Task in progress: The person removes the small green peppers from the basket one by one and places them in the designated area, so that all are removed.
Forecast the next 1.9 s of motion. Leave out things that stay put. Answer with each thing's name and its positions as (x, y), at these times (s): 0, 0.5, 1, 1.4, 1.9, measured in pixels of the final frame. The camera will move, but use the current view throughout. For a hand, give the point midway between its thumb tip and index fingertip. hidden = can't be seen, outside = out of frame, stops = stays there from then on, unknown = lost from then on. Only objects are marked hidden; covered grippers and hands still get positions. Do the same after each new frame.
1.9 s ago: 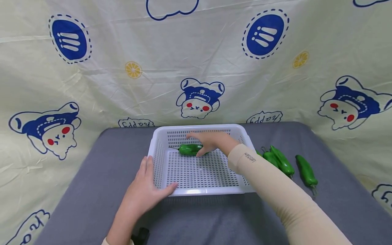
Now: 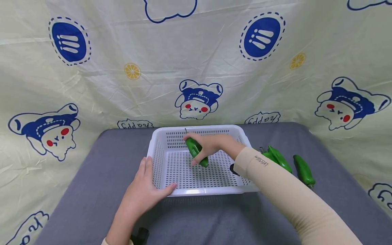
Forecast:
small green pepper: (197, 152) (222, 139) (250, 141) (268, 146) (267, 156)
right hand: (195, 150) (219, 136) (248, 136) (265, 141) (264, 151)

